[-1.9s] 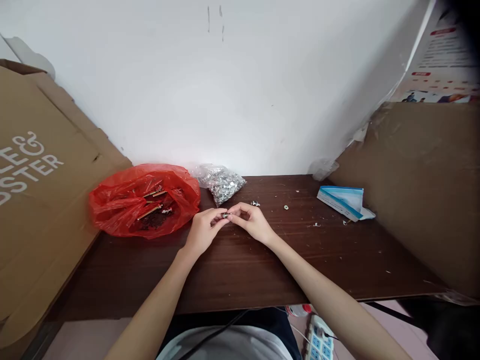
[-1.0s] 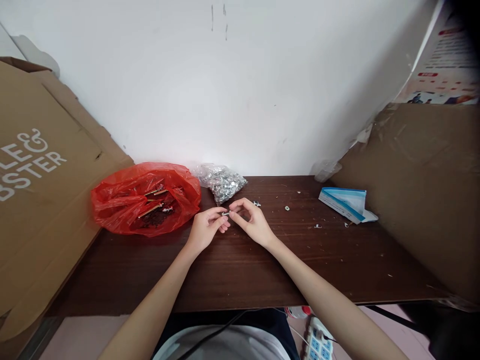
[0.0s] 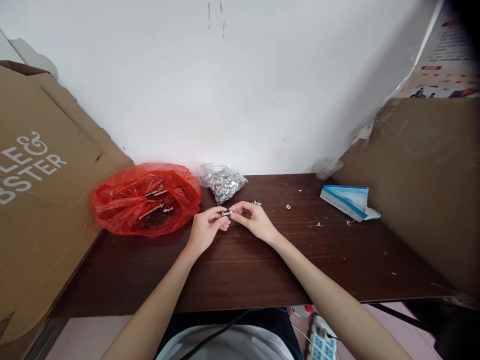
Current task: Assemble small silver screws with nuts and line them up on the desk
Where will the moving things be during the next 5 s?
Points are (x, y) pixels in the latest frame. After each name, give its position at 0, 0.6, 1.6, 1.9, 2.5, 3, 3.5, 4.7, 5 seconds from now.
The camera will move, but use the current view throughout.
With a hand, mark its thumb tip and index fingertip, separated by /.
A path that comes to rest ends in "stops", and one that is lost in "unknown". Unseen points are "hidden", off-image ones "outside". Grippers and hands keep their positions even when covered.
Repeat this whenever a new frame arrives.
right hand: (230, 215)/(229, 213) (231, 215)/(229, 210) (230, 214)/(230, 212) (232, 216)/(231, 212) (233, 214)/(232, 211) (233, 210)/(230, 208) (230, 216)/(232, 218) (232, 216)/(236, 224) (231, 216)/(236, 227)

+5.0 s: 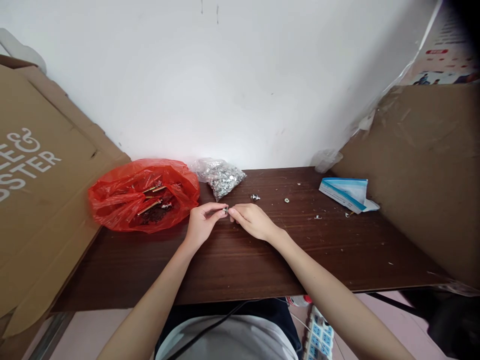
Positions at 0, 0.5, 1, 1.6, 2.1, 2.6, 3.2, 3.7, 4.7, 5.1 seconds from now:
right hand: (228, 211)/(234, 222) (227, 212)/(232, 219) (228, 212)/(230, 217) (227, 214)/(231, 219) (228, 213)/(231, 219) (230, 209)/(234, 221) (226, 215)/(227, 213) (228, 213)/(230, 217) (229, 210)/(226, 209) (231, 209)/(226, 207)

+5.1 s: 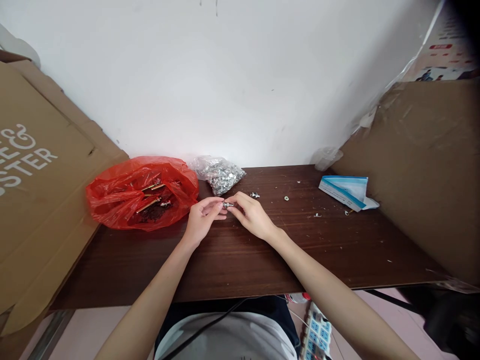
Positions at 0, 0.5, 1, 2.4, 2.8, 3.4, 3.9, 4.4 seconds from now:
left hand: (225, 206)/(224, 201) (227, 208)/(225, 203) (224, 203)/(224, 203) (228, 210)/(225, 203) (230, 212)/(226, 206) (231, 215)/(230, 210) (230, 213)/(228, 207) (227, 208)/(225, 203)
right hand: (230, 207)/(225, 205) (230, 206)/(224, 204) (230, 206)/(223, 205) (228, 207)/(229, 211) (230, 204)/(229, 210) (230, 203)/(235, 214) (228, 206)/(230, 211) (227, 209)/(228, 205)

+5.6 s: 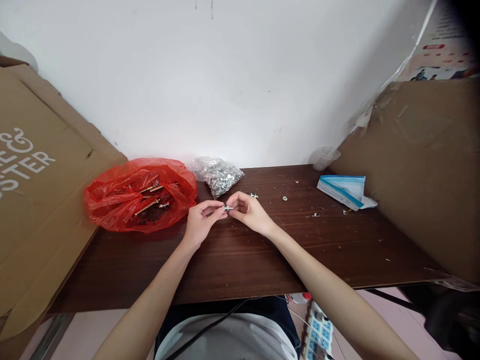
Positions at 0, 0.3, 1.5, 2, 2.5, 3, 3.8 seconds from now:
small silver screw with nut: (228, 209) (225, 208) (224, 208) (223, 208) (229, 208) (225, 208) (250, 196)
right hand: (225, 211)/(226, 206) (225, 209)/(226, 207) (225, 208)/(225, 206) (224, 208)/(225, 205) (229, 211)/(224, 211) (227, 210)/(225, 209) (250, 198)/(246, 197)

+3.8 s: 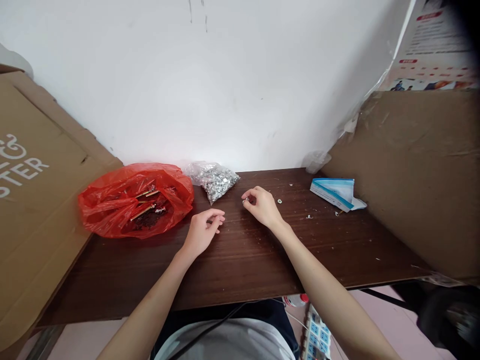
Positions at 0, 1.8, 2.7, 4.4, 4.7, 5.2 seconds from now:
small silver screw with nut: hidden hidden hidden (186, 183) (201, 191) (207, 196)
left hand: (223, 218)/(225, 214) (197, 182)/(198, 184) (195, 195)/(195, 193) (191, 186)/(184, 182) (210, 192)/(201, 190) (213, 198)/(211, 193)
right hand: (247, 201)/(242, 200) (219, 198)/(226, 177) (232, 199)/(229, 188) unknown

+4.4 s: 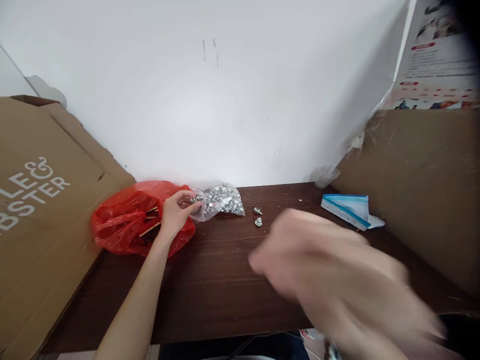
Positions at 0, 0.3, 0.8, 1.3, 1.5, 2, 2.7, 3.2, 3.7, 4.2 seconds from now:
small silver screw with nut: hidden (218, 236) (218, 236) (220, 238) (220, 245) (218, 249) (229, 224) (231, 220) stops
small silver screw with nut: (197, 199) (211, 207) (216, 212) (220, 215) (220, 214) (221, 215) (221, 222) (220, 227) (216, 227) (215, 227)
left hand: (202, 202)/(195, 198) (220, 209)/(211, 206) (222, 214)/(221, 209) (224, 217)/(223, 209) (224, 217)/(222, 209) (224, 217)/(222, 210) (218, 217)/(219, 220) (235, 223)/(235, 218) (233, 223)/(232, 213) (230, 220)/(230, 216)

